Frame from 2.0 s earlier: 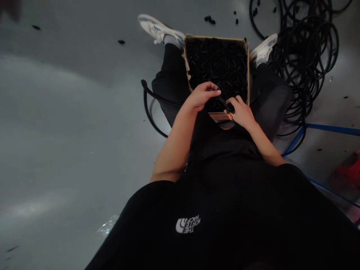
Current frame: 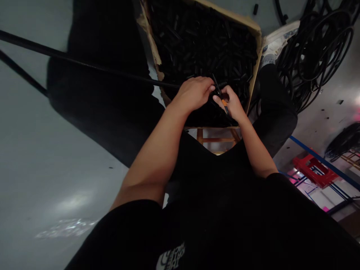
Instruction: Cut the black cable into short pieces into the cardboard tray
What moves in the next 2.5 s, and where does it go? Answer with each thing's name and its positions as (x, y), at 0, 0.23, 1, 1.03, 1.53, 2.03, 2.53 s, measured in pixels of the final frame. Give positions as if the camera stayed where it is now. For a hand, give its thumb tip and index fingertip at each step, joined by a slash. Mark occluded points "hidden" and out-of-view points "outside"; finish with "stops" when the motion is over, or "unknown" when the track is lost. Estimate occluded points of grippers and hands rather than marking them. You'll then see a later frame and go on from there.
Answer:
long black cable: (107, 69) (107, 70) (110, 65) (110, 64) (108, 52) (116, 55) (115, 54)
orange and black scissors: hidden (224, 106) (225, 106) (225, 106) (222, 100) (222, 102) (227, 98)
left hand: (212, 89)/(214, 90) (208, 84)/(209, 85) (212, 90)/(212, 83) (212, 91)/(213, 84) (214, 83)/(216, 82) (212, 82)/(213, 81) (214, 80)/(211, 81)

